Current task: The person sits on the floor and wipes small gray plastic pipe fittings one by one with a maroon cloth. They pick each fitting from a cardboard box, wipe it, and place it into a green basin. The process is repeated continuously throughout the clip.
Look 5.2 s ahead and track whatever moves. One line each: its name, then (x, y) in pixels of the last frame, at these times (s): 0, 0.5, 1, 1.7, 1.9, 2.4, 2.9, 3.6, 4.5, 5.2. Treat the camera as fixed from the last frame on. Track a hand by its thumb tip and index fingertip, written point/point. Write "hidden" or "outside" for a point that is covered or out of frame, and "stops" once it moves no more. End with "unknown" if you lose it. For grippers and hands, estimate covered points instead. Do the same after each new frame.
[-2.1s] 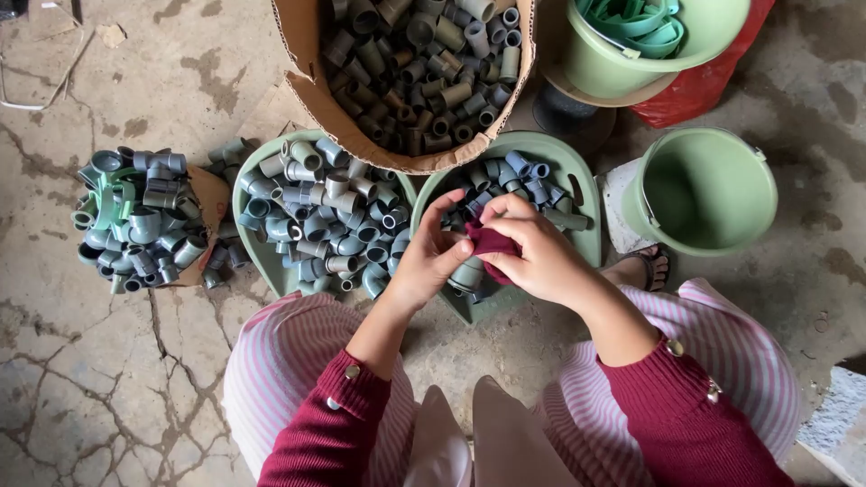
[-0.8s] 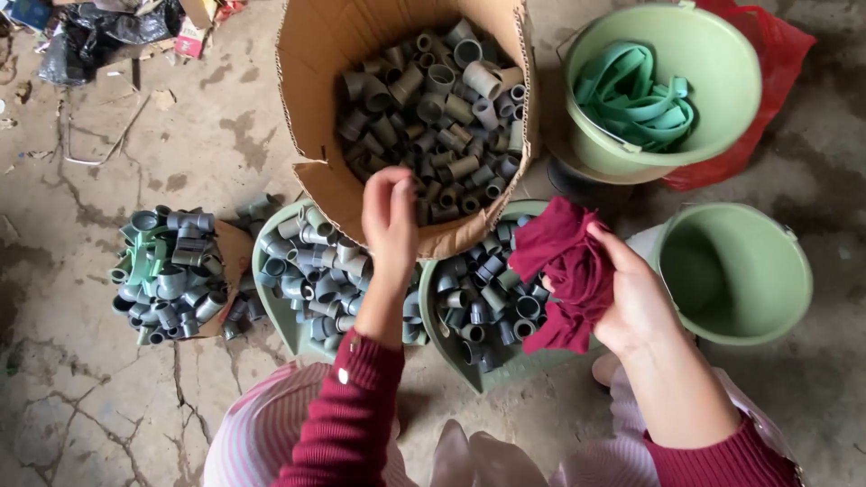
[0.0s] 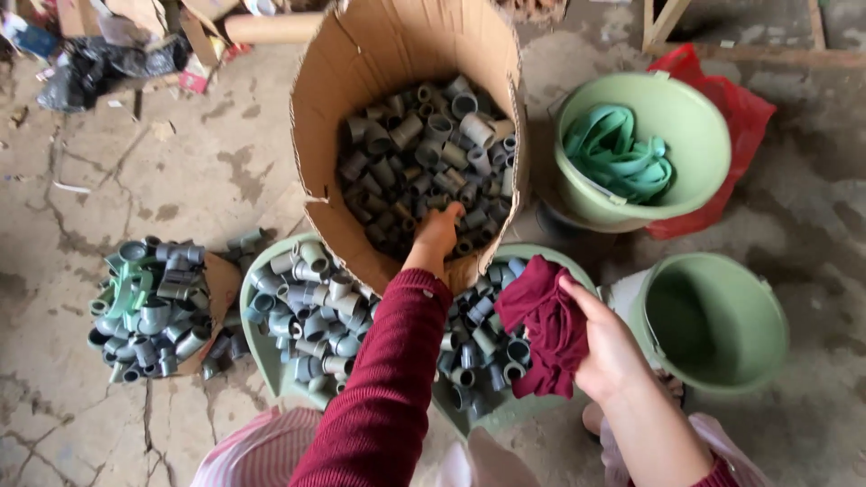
maroon cloth: (544, 325) (575, 323) (470, 440) (445, 436) (479, 407) (474, 394) (447, 409) (463, 390) (467, 379) (433, 414)
gray-green straight pipe coupling: hidden (475, 215) (436, 369) (450, 381) (458, 390) (452, 384) (444, 377) (434, 367) (438, 394) (429, 372)
left hand: (452, 227)/(461, 216) (466, 235)/(460, 191) (436, 384)/(442, 346) (444, 404)/(447, 368) (441, 397)/(451, 365) (438, 389)/(446, 361) (443, 391)/(454, 363) (432, 377)/(414, 333) (442, 386)/(435, 360) (421, 382)/(393, 342)
right hand: (556, 278)/(542, 280) (552, 302)/(568, 264) (469, 431)/(446, 429) (438, 422)/(420, 419) (472, 388)/(463, 381) (468, 379)/(458, 369) (446, 399)/(434, 392) (461, 377)/(449, 369) (460, 366)/(450, 356) (431, 413)/(409, 400)

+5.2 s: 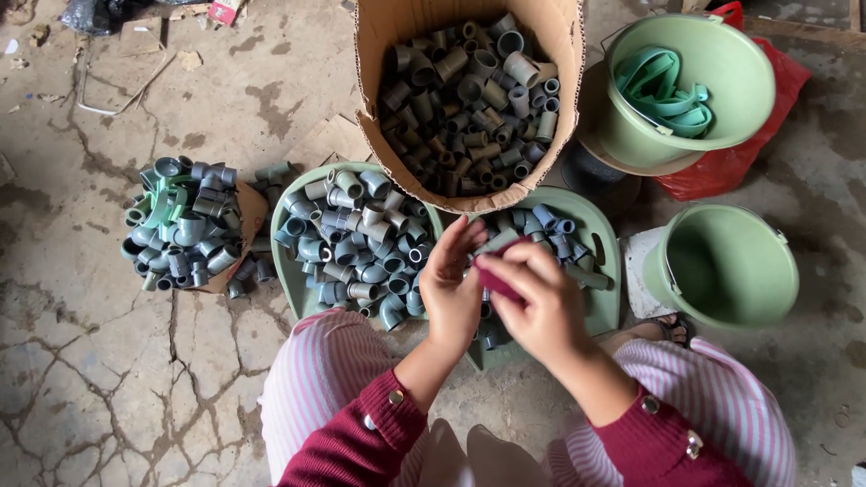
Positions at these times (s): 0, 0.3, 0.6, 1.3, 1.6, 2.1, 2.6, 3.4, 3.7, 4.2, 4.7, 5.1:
maroon cloth: (499, 280) (538, 242) (527, 276) (522, 316) (547, 320) (541, 266) (499, 294) (518, 293) (528, 303) (536, 284) (563, 262) (534, 292)
gray-green straight pipe coupling: (497, 245) (497, 254) (488, 248) (488, 256) (500, 258) (459, 220) (467, 234) (487, 245) (479, 268) (501, 240) (498, 245) (508, 271)
left hand: (485, 258)/(466, 217) (495, 255)/(488, 234) (473, 258)/(485, 215) (471, 239)/(491, 226) (502, 268)/(505, 229) (442, 218)/(493, 217) (467, 239)/(496, 226) (502, 266)/(488, 226) (504, 285)/(518, 234) (495, 264)/(489, 217) (493, 271)/(485, 228) (486, 264)/(513, 256)
right hand: (494, 283)/(481, 263) (532, 235)/(528, 216) (522, 247)/(526, 234) (502, 283)/(496, 267) (528, 261)/(532, 271) (550, 225)/(543, 240) (479, 275)/(478, 254) (504, 249)/(503, 251) (513, 239)/(507, 253) (508, 250)/(514, 246) (597, 224)/(573, 238) (545, 243)/(534, 272)

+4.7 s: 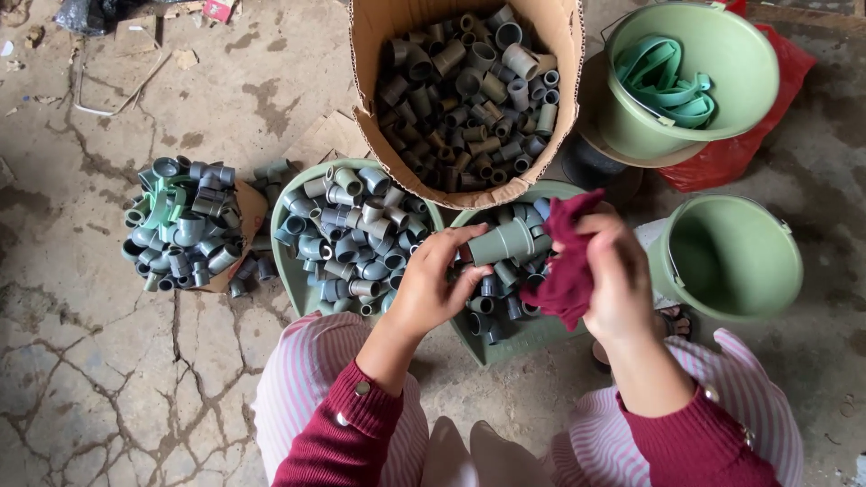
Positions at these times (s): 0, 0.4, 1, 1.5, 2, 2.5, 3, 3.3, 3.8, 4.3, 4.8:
maroon cloth: (566, 260) (537, 290) (509, 275) (664, 232) (656, 205) (563, 219) (574, 196) (571, 198) (575, 189) (474, 287) (525, 272)
gray-green straight pipe coupling: (499, 243) (510, 269) (491, 279) hidden hidden hidden hidden hidden hidden hidden hidden
blue-gray pipe elbow: hidden hidden hidden hidden hidden hidden hidden (501, 53) (510, 226) (463, 239) (480, 262)
left hand: (494, 270)/(485, 226) (487, 262)/(514, 253) (501, 264)/(524, 285) (468, 264)/(471, 286) (440, 223)/(448, 217) (495, 94)/(494, 113) (506, 94)/(489, 69) (497, 66)/(496, 69) (526, 261)/(526, 243) (441, 250)/(470, 278) (456, 257)/(470, 229)
right hand: (601, 221)/(576, 235) (548, 240)/(536, 269) (475, 304)/(491, 250) (737, 182)/(684, 202) (699, 148)/(649, 152) (570, 199)/(546, 197) (573, 184)/(566, 181) (573, 189)/(561, 171) (580, 201)/(582, 171) (472, 309)/(468, 291) (517, 264)/(519, 242)

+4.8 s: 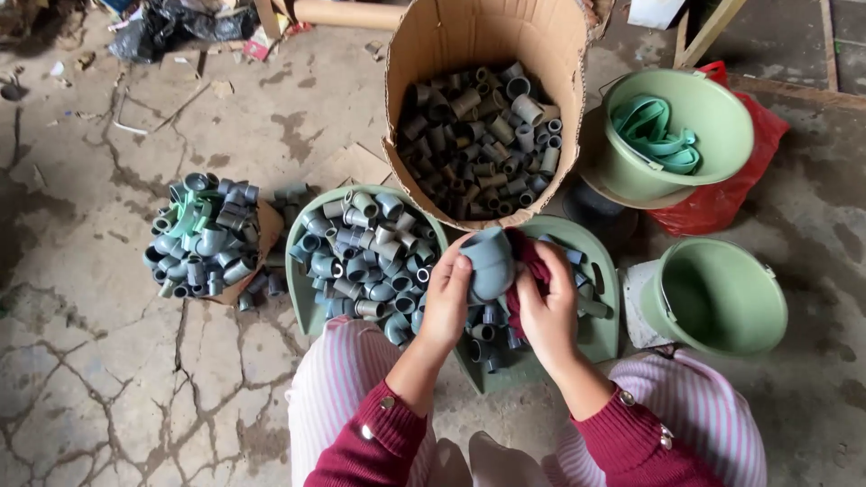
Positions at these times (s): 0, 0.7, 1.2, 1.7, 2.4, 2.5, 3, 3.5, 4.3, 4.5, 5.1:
maroon cloth: (526, 273) (478, 286) (483, 307) (510, 293) (533, 311) (530, 303) (565, 260) (494, 283) (497, 297) (504, 295) (530, 284)
blue-gray pipe elbow: (487, 262) (480, 247) (476, 253) (488, 276) (526, 322) (530, 324) (504, 308) (482, 286) (496, 264) (496, 283) (499, 279)
left hand: (467, 256)/(479, 235) (444, 259)/(458, 233) (437, 248)/(467, 230) (504, 291)/(485, 261) (492, 335)/(479, 316) (489, 336)/(478, 317) (483, 324)/(469, 296) (470, 263)/(464, 235) (464, 263)/(498, 256) (464, 258)/(509, 257) (495, 285)/(497, 255)
right hand: (520, 266)/(523, 246) (476, 295)/(468, 269) (481, 305)/(477, 290) (503, 269)/(519, 260) (564, 239)/(579, 234) (595, 217)/(604, 217) (592, 233)/(576, 233) (504, 289)/(495, 253) (490, 295)/(501, 276) (501, 293)/(514, 284) (523, 288)/(519, 269)

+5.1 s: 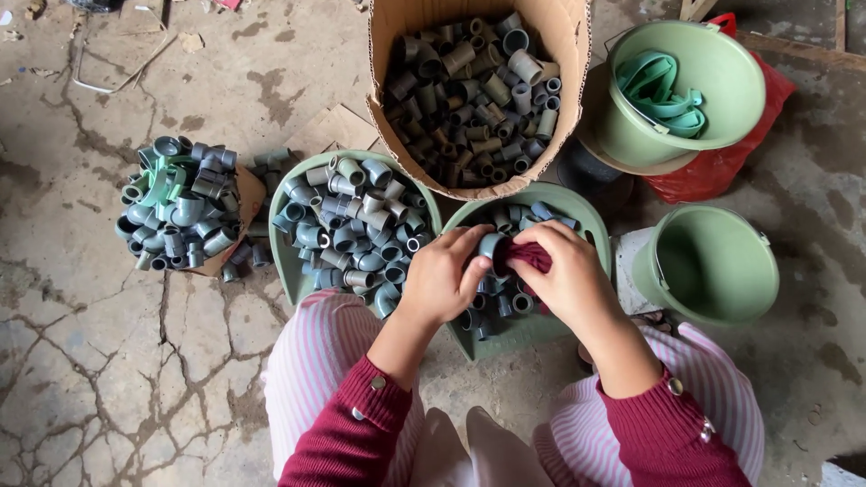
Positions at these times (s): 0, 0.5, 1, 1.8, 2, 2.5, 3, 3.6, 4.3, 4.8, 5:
maroon cloth: (525, 257) (503, 288) (548, 263) (510, 270) (534, 262) (520, 313) (611, 255) (510, 243) (527, 271) (530, 253) (570, 239)
blue-gray pipe elbow: (492, 252) (474, 332) (495, 270) (480, 234) (482, 233) (500, 260) (501, 258) (487, 245) (514, 278) (491, 242) (483, 249)
left hand: (488, 258)/(490, 226) (493, 275)/(509, 318) (462, 210)/(517, 253) (464, 231)/(464, 206) (474, 242)/(457, 203) (514, 289)/(493, 251) (521, 290)/(501, 232) (513, 257)/(501, 215) (514, 301)/(525, 247) (511, 268)/(490, 215) (480, 238)/(475, 222)
right hand: (517, 260)/(513, 241) (481, 321)/(487, 312) (585, 226)/(580, 208) (502, 249)/(504, 243) (523, 243)/(544, 231) (507, 255)/(499, 251) (707, 199)/(668, 186) (520, 262)/(507, 258) (524, 271)/(519, 254) (538, 241)/(534, 245) (601, 196)/(578, 214)

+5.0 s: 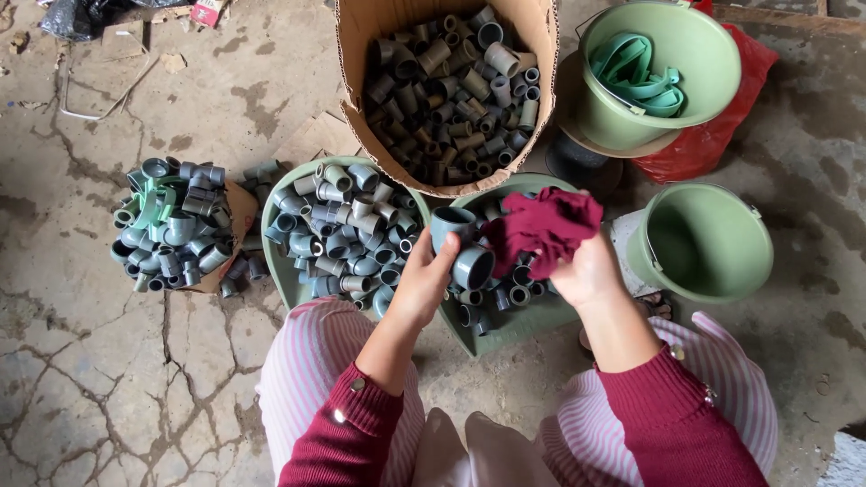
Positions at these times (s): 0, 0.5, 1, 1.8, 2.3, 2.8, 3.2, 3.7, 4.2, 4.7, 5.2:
maroon cloth: (544, 229) (503, 270) (486, 283) (477, 244) (496, 229) (631, 188) (616, 173) (575, 121) (525, 133) (541, 135) (558, 173)
blue-gray pipe elbow: (463, 245) (472, 254) (475, 241) (464, 215) (512, 274) (469, 268) hidden hidden hidden hidden hidden
blue-gray pipe elbow: hidden hidden hidden hidden hidden hidden hidden hidden hidden (419, 36) (511, 219)
left hand: (457, 234)/(455, 219) (468, 241)/(475, 219) (445, 235)/(457, 219) (448, 232)/(455, 230) (491, 267)/(500, 278) (477, 271)/(452, 286) (467, 230)/(455, 229) (439, 85)/(441, 87) (425, 88)/(405, 74) (438, 49)/(415, 31) (482, 221)/(504, 214)
right hand: (571, 183)/(550, 203) (476, 263)/(488, 257) (484, 247)/(483, 228) (470, 255)/(485, 216) (552, 192)/(526, 208) (684, 142)/(662, 158) (664, 122)/(645, 123) (618, 90)/(588, 93) (553, 112)/(526, 104) (581, 115)/(552, 106) (579, 169)/(569, 132)

